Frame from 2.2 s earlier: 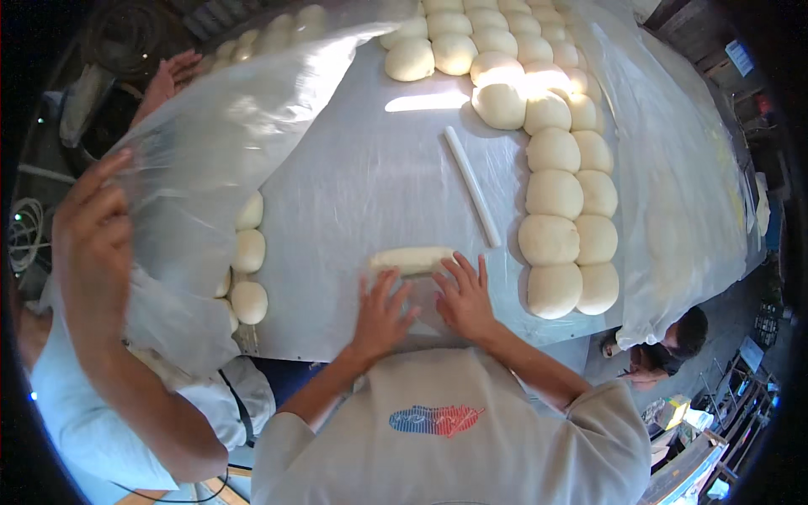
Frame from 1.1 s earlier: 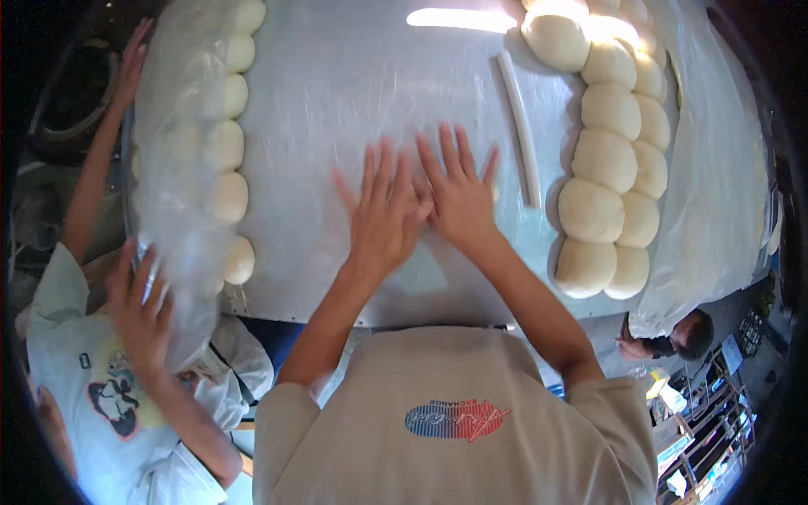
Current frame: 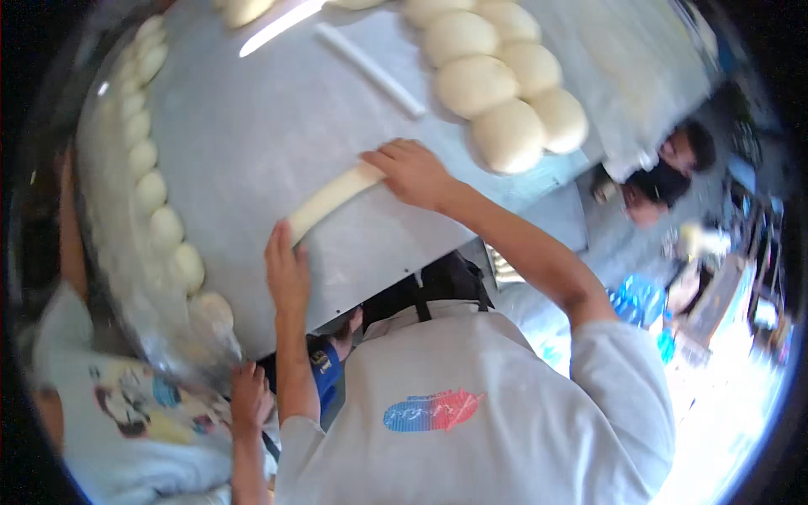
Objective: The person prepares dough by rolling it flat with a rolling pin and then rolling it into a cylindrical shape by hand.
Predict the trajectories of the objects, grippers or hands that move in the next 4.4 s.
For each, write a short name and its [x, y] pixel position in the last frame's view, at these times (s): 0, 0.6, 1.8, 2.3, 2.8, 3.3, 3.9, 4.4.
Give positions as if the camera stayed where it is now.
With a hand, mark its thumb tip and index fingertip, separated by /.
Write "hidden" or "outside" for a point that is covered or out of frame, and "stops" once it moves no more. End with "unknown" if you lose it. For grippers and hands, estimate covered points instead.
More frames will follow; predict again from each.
white rolling pin: [370, 69] [370, 69] [370, 69] [370, 69] [370, 69] [370, 69] [287, 100] [287, 123]
piece of pale dough: [333, 196] [606, 331] [603, 284] hidden hidden hidden hidden hidden
piece of pale dough: outside outside outside outside outside [268, 171] [243, 181] [259, 142]
left hand: [302, 248]/[282, 222] [502, 305]/[504, 267] [370, 253]/[340, 228] [322, 260]/[290, 237] [335, 281]/[300, 258] [335, 285]/[301, 266] [217, 243]/[182, 239] [204, 125]/[184, 127]
right hand: [386, 181]/[367, 156] [599, 350]/[608, 331] [562, 263]/[563, 253] outside unknown

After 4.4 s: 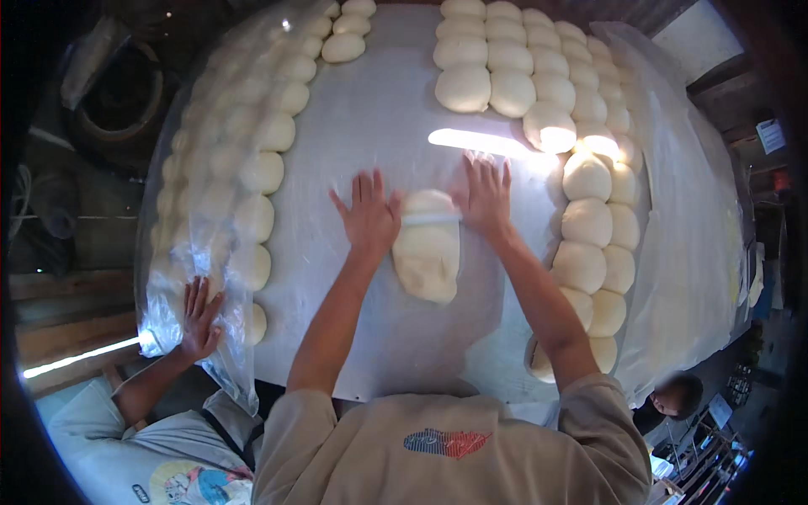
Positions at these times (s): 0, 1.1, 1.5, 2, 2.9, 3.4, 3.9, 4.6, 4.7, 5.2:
white rolling pin: [429, 218] [425, 223] [433, 258] [422, 340] [423, 360] [527, 249] stops
piece of pale dough: [427, 246] [424, 216] [430, 230] [425, 262] [427, 272] [427, 272] [427, 268] [433, 326] [432, 342] [477, 204]
left hand: [396, 191]/[373, 169] [404, 181]/[378, 155] [423, 214]/[381, 185] [419, 360]/[396, 334] [388, 399]/[368, 378] [400, 214]/[377, 185] [396, 170]/[395, 167] [387, 389]/[395, 375] [386, 453]/[395, 432] [622, 467]/[565, 315]
right hand: [449, 189]/[466, 155] [435, 194]/[446, 151] [446, 209]/[470, 175] [459, 350]/[472, 319] [481, 416]/[479, 396] [470, 298]/[478, 275] [418, 172]/[423, 164] [498, 406]/[499, 385] [505, 463]/[503, 442] [767, 343]/[768, 284]

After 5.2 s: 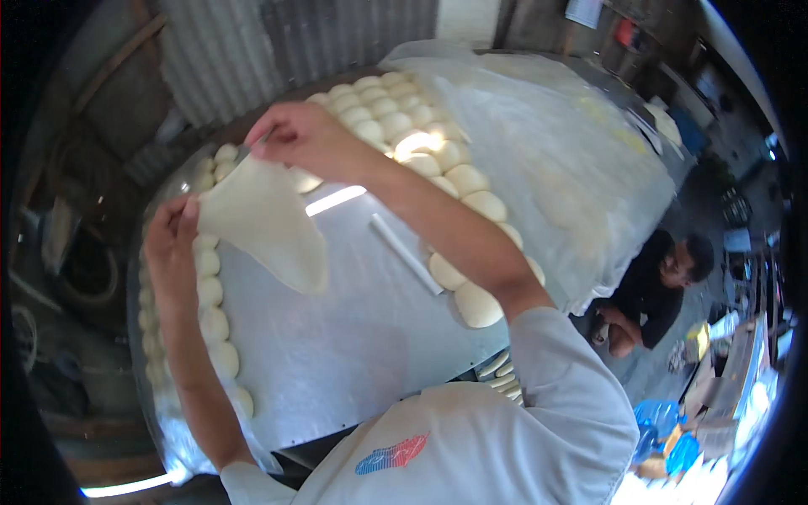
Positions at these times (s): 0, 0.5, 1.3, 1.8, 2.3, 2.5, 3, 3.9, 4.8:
piece of pale dough: [265, 221] [329, 280] [335, 294] [338, 297] [340, 292] [338, 292] [334, 290] [337, 295] [340, 299]
left hand: [192, 202]/[200, 202] [347, 354]/[348, 344] [353, 397]/[338, 380] [353, 404]/[337, 388] [338, 393]/[332, 384] [314, 373]/[311, 367] [278, 236]/[276, 233] [281, 220]/[280, 218] [289, 253]/[288, 240]
right hand: [252, 152]/[250, 145] [376, 332]/[369, 327] [355, 388]/[348, 365] [363, 394]/[361, 371] [353, 393]/[348, 371] [351, 387]/[345, 365] [299, 243]/[293, 233] [298, 218]/[293, 215] [317, 237]/[307, 227]

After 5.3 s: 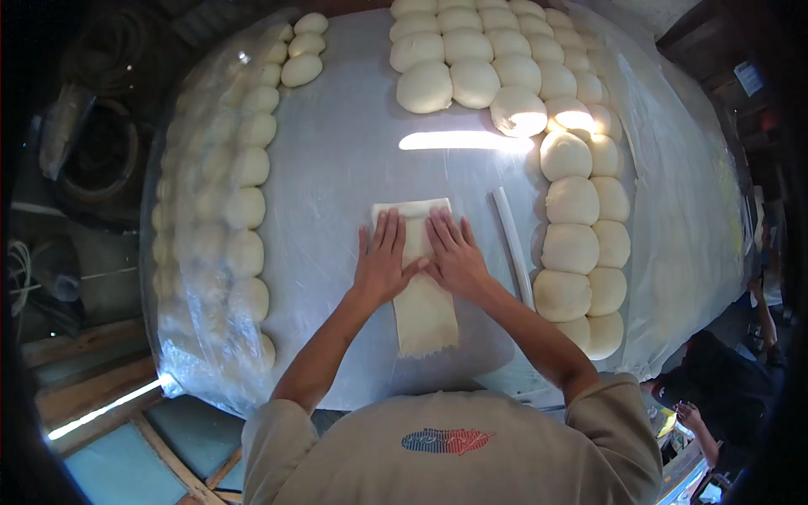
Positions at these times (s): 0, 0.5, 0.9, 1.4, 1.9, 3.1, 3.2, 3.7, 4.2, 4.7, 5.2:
piece of pale dough: [419, 271] [427, 280] [424, 293] [423, 319] [435, 344] [412, 332] [411, 321] [412, 277] [411, 296] [416, 322] [412, 282]
left hand: [420, 257]/[398, 218] [416, 288]/[391, 245] [420, 288]/[390, 248] [415, 327]/[387, 292] [419, 349]/[392, 316] [382, 350]/[390, 333] [388, 356]/[394, 335] [421, 268]/[405, 236] [391, 321]/[366, 284] [416, 304]/[396, 276] [395, 248]/[369, 221]
right hand: [424, 262]/[432, 222] [437, 277]/[448, 242] [433, 287]/[449, 250] [439, 331]/[455, 296] [447, 349]/[461, 314] [445, 336]/[434, 324] [448, 344]/[435, 331] [410, 284]/[412, 253] [436, 316]/[441, 279] [412, 305]/[414, 275] [416, 247]/[427, 214]

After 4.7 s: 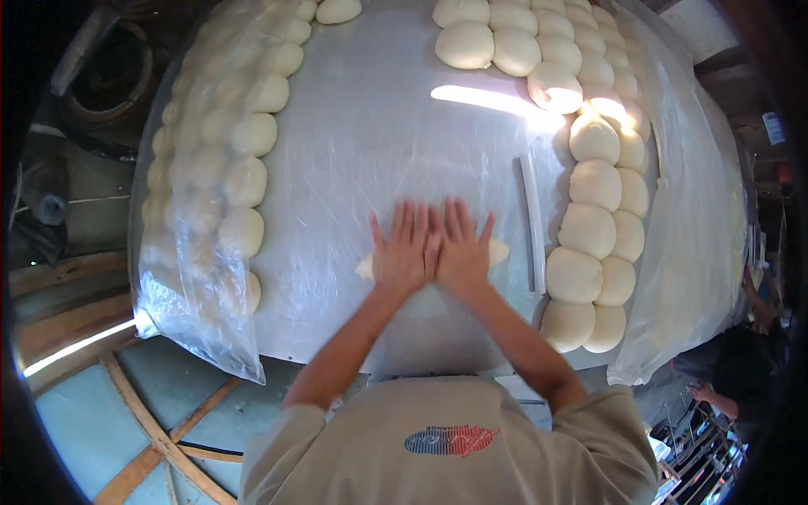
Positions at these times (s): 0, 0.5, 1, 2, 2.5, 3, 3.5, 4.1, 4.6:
piece of pale dough: [432, 259] [434, 212] [472, 291] [586, 477] [524, 376] [524, 376] hidden hidden hidden
piece of pale dough: [465, 44] [465, 44] [465, 44] [465, 44] [465, 44] [465, 44] [464, 28] [460, 85] [455, 207]
left hand: [436, 237]/[415, 203] [421, 170]/[396, 136] [372, 349]/[347, 294] [508, 395]/[506, 366] [531, 391]/[535, 373] [483, 361]/[481, 336] [338, 262]/[313, 232] [335, 266]/[311, 236] [352, 293]/[328, 266]
right hand: [430, 238]/[436, 205] [445, 172]/[462, 138] [387, 321]/[373, 295] [587, 481]/[593, 476] [526, 426]/[527, 422] [573, 421]/[579, 415] [407, 38]/[427, 0] [457, 117]/[448, 91] [437, 322]/[434, 288]

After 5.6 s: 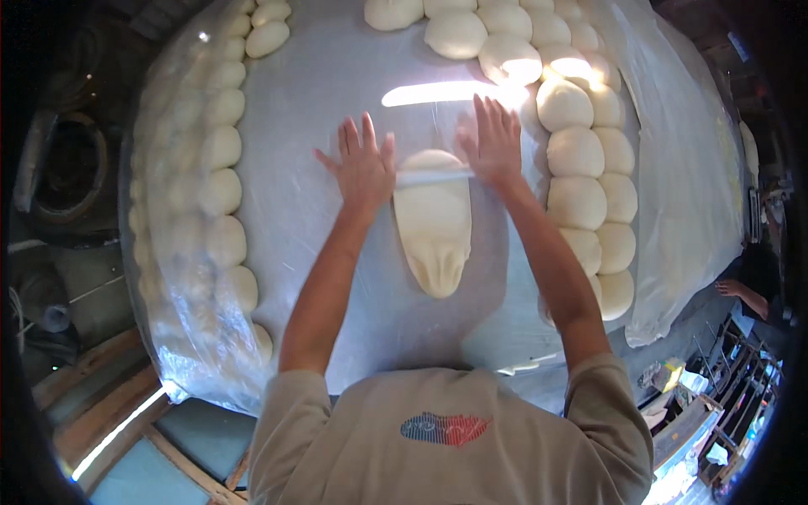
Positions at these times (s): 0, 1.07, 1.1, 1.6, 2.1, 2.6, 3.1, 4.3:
white rolling pin: [432, 175] [441, 272] [445, 272] [434, 354] [428, 390] [539, 283] hidden [543, 368]
piece of pale dough: [433, 222] [437, 230] [439, 226] [438, 266] [440, 275] [440, 275] [436, 277] [421, 243]
left hand: [392, 152]/[367, 129] [433, 248]/[395, 210] [434, 268]/[395, 230] [420, 379]/[393, 353] [404, 424]/[403, 408] [416, 237]/[394, 205] [420, 188]/[417, 189] [416, 395]/[416, 382]
right hand: [454, 152]/[472, 109] [461, 248]/[483, 204] [463, 273]/[484, 229] [460, 375]/[478, 345] [478, 411]/[471, 402] [527, 354]/[538, 337] [452, 204]/[452, 193] [460, 389]/[457, 374]

